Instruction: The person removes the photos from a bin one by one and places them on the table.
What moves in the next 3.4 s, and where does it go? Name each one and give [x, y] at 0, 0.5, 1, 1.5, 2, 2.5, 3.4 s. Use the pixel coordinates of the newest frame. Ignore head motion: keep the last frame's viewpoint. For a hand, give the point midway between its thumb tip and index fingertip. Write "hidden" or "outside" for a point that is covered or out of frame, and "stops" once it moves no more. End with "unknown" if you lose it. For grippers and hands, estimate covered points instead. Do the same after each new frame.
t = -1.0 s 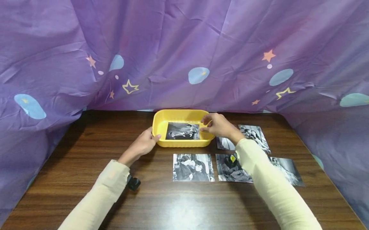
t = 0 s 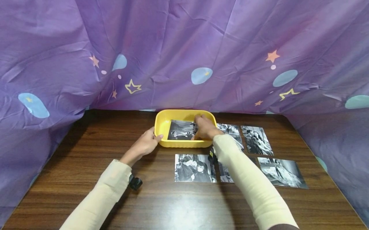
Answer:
black-and-white photo: [186, 130] [187, 129] [198, 123] [217, 121] [253, 124] [277, 131] hidden
right hand: [199, 131] [205, 123] [215, 117] [235, 116] [271, 122] [293, 134] unknown

